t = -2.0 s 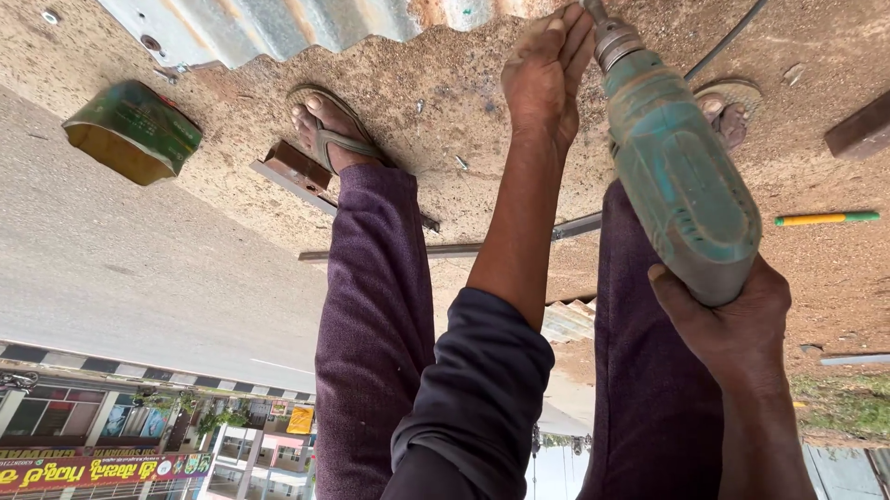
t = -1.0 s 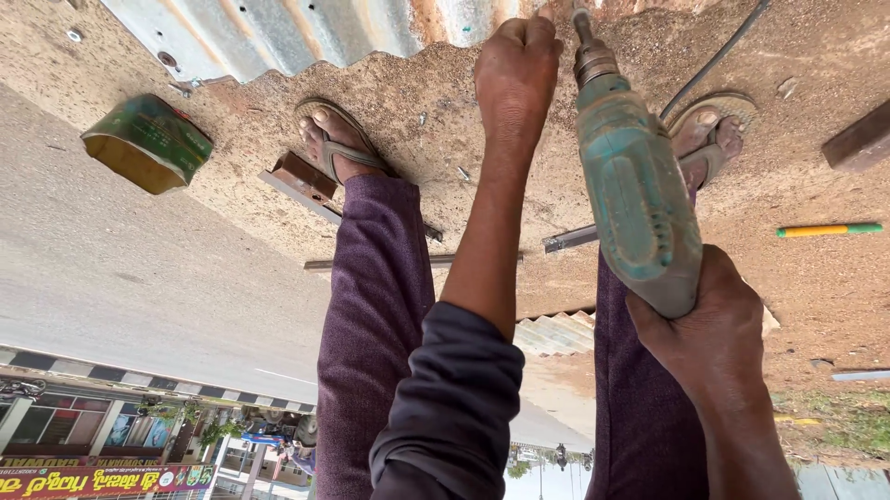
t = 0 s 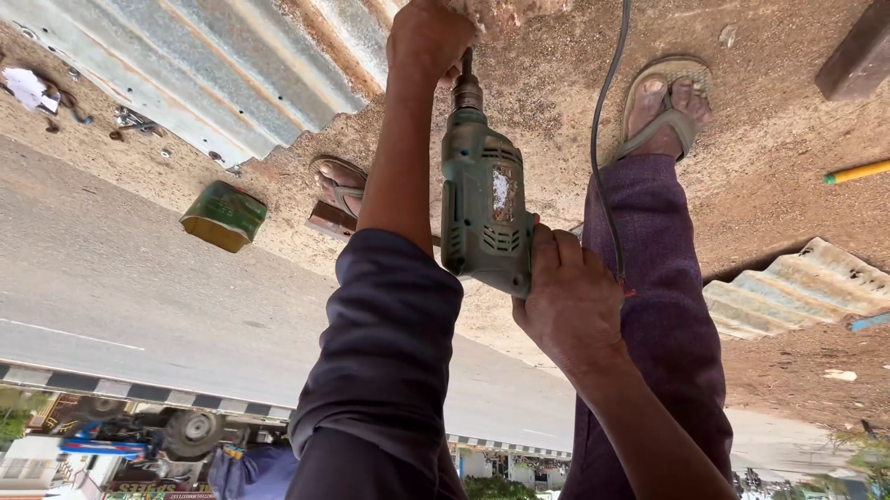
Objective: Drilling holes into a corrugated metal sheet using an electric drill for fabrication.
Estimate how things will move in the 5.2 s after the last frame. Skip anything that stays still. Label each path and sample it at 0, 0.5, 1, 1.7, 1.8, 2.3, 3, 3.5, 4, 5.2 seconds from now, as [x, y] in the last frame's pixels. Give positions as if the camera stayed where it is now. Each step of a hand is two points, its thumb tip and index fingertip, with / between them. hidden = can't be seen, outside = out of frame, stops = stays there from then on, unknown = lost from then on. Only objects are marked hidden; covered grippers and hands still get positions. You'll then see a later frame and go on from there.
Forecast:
green electric drill: [485, 197] [494, 181] [531, 183] [525, 164] [532, 160] [523, 150] [527, 149] [532, 146] [530, 139] [559, 214]
screw with dull washer: hidden hidden [563, 35] outside outside outside outside outside outside outside
left hand: [463, 30]/[458, 41] [452, 29]/[455, 63] [531, 159]/[500, 147] [527, 135]/[485, 126] [527, 128]/[487, 120] [521, 117]/[482, 111] [525, 116]/[485, 109] [528, 115]/[489, 107] [521, 111]/[486, 106] [520, 183]/[498, 173]
right hand: [523, 281]/[543, 230] [530, 286]/[556, 228] [551, 279]/[573, 249] [539, 250]/[568, 231] [538, 246]/[570, 227] [534, 245]/[568, 221] [533, 241]/[570, 218] [538, 241]/[571, 222] [554, 236]/[578, 201] [573, 323]/[613, 257]

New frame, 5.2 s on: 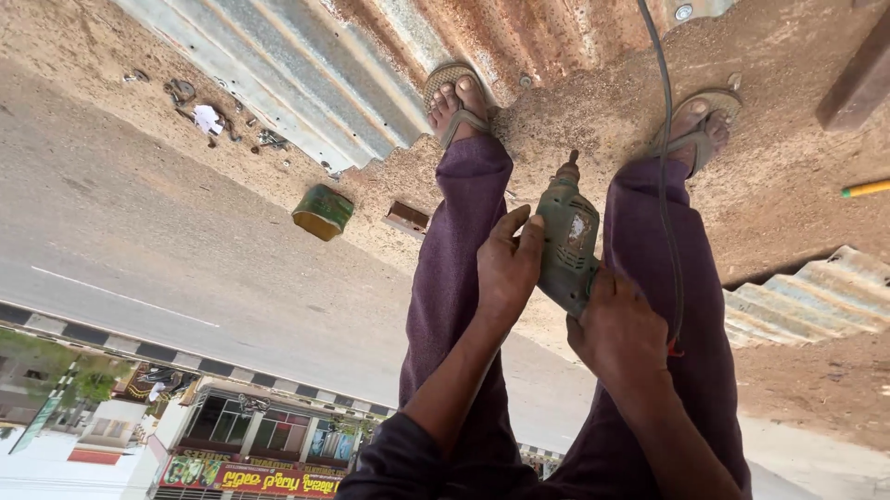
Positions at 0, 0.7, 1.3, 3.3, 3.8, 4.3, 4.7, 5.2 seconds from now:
green electric drill: [567, 239] [571, 205] [546, 216] [438, 240] [427, 239] [463, 247] [493, 245] [434, 247]
silver hex-head screw: hidden hidden hidden hidden hidden [310, 175] [327, 181] [384, 177]
left hand: [538, 219]/[526, 210] [538, 316]/[543, 306] [470, 180]/[459, 174] unknown
right hand: [577, 314]/[606, 269] [574, 262]/[596, 249] [542, 272]/[555, 251] [436, 297]/[445, 274] [426, 296]/[433, 267] [460, 310]/[467, 286] [486, 313]/[502, 289] [459, 305]/[460, 274]

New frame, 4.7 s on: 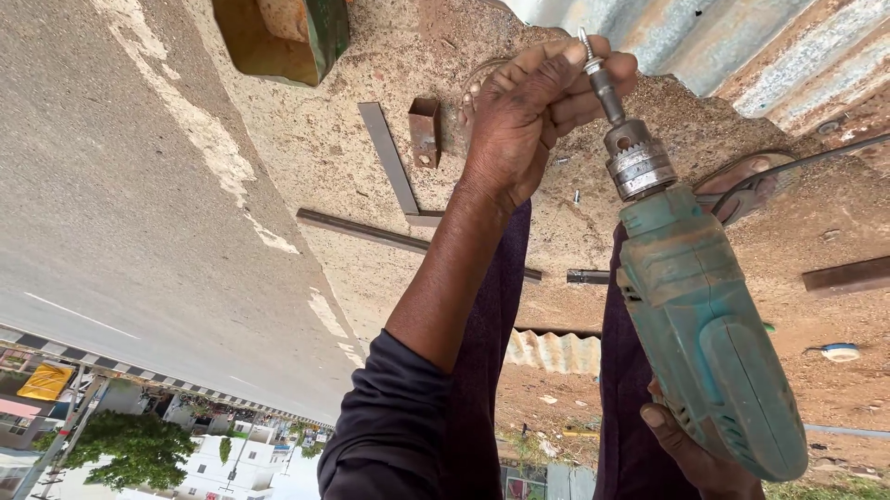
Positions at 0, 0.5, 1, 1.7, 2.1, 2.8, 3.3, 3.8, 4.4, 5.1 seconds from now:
green electric drill: [702, 319] [664, 295] [654, 277] [645, 241] [665, 220] [697, 257] [716, 262] [690, 265] [680, 247] [667, 228]
silver hex-head screw: [587, 47] [589, 107] [629, 103] [636, 59] [647, 38] [653, 17] [652, 34] [634, 79] [641, 63] [636, 50]
left hand: [567, 56]/[598, 53] [572, 102]/[594, 107] [616, 98]/[631, 106] [623, 68]/[651, 69] [643, 58]/[657, 62] [652, 32]/[632, 22] [654, 45]/[648, 47] [627, 69]/[641, 77] [622, 68]/[657, 67] [621, 58]/[653, 59]
right hand: [650, 406]/[672, 377] [647, 394]/[676, 352] [652, 361]/[691, 327] [650, 332]/[699, 279] [658, 312]/[701, 269] [695, 341]/[738, 307] [713, 345]/[755, 307] [693, 348]/[734, 307] [673, 340]/[708, 297] [665, 322]/[708, 282]

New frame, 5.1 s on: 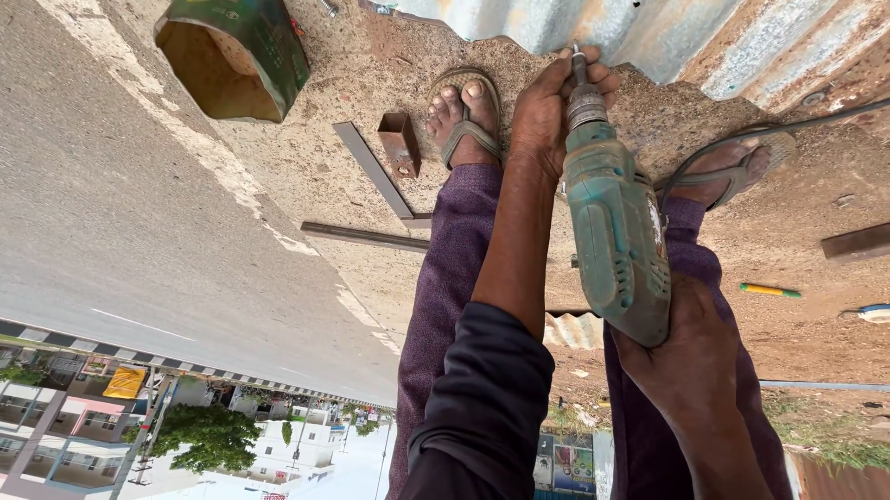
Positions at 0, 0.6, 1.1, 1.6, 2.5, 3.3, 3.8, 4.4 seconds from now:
green electric drill: [616, 225] [654, 200] [593, 201] [591, 194] [582, 176] [767, 241] [750, 247] [665, 266]
silver hex-head screw: [576, 49] [568, 48] [530, 77] [540, 62] [540, 37] hidden hidden [595, 101]
left hand: [561, 58]/[594, 55] [582, 175]/[566, 159] [634, 242]/[594, 171] [621, 233]/[588, 171] [611, 220]/[581, 149] outside unknown
right hand: [615, 318]/[652, 277] [639, 294]/[672, 269] [586, 298]/[635, 266] [586, 299]/[632, 263] [567, 280]/[625, 231] [694, 346]/[740, 317] [697, 349]/[732, 320] [657, 359]/[694, 312]

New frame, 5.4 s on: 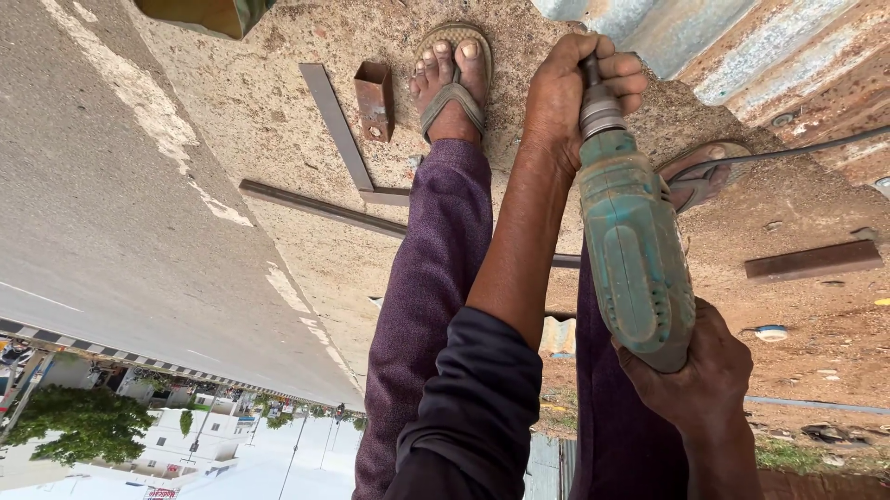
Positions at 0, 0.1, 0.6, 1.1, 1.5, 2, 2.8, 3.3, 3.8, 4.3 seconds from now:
green electric drill: [633, 243] [633, 237] [630, 224] [635, 218] [627, 197] [613, 191] [612, 186] [606, 185] [599, 181] [598, 179]
silver hex-head screw: hidden hidden [590, 24] [592, 21] [625, 36] [641, 26] [634, 13] [640, 9] [625, 3] [624, 1]
left hand: [580, 39]/[609, 44] [579, 37]/[611, 43] [580, 34]/[608, 44] [576, 28]/[609, 39] [682, 234]/[623, 157] [653, 241]/[626, 163] [649, 239]/[626, 159] [642, 231]/[616, 154] [633, 234]/[612, 155] [629, 230]/[612, 152]
right hand: [613, 333]/[662, 294] [612, 330]/[661, 294] [611, 319]/[663, 285] [612, 311]/[658, 269] [584, 310]/[630, 271] [568, 302]/[619, 272] [568, 295]/[621, 262] [560, 297]/[611, 271] [559, 290]/[610, 266] [560, 289]/[608, 265]

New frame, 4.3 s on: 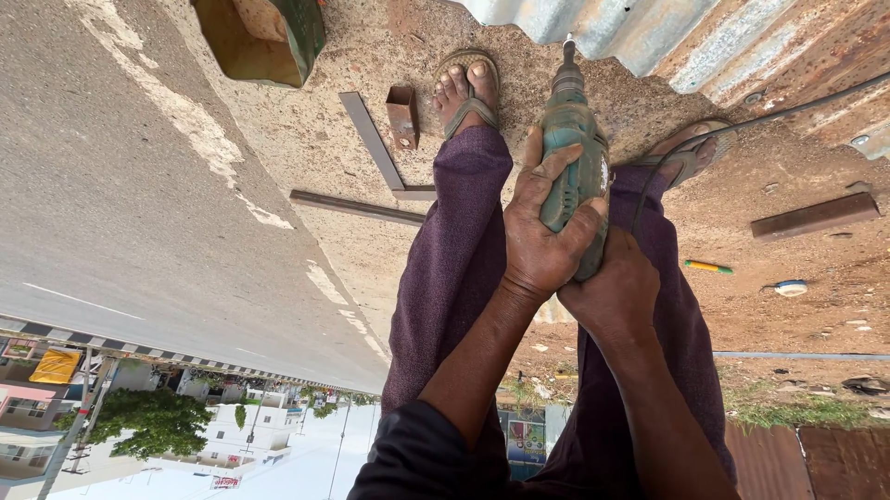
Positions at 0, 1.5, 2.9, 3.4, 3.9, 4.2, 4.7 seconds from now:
green electric drill: [573, 169] [570, 170] [640, 259] [640, 265] [624, 263] [624, 266] [636, 259]
left hand: [596, 208]/[577, 148] [592, 205]/[564, 148] [578, 216]/[587, 203] [593, 228]/[600, 212] [593, 230]/[603, 213] [599, 224]/[610, 211] [617, 219]/[622, 208]
right hand: [552, 263]/[592, 239] [556, 259]/[596, 228] [607, 308]/[611, 294] [603, 306]/[612, 294] [591, 308]/[591, 298] [591, 306]/[594, 302] [605, 306]/[607, 300]

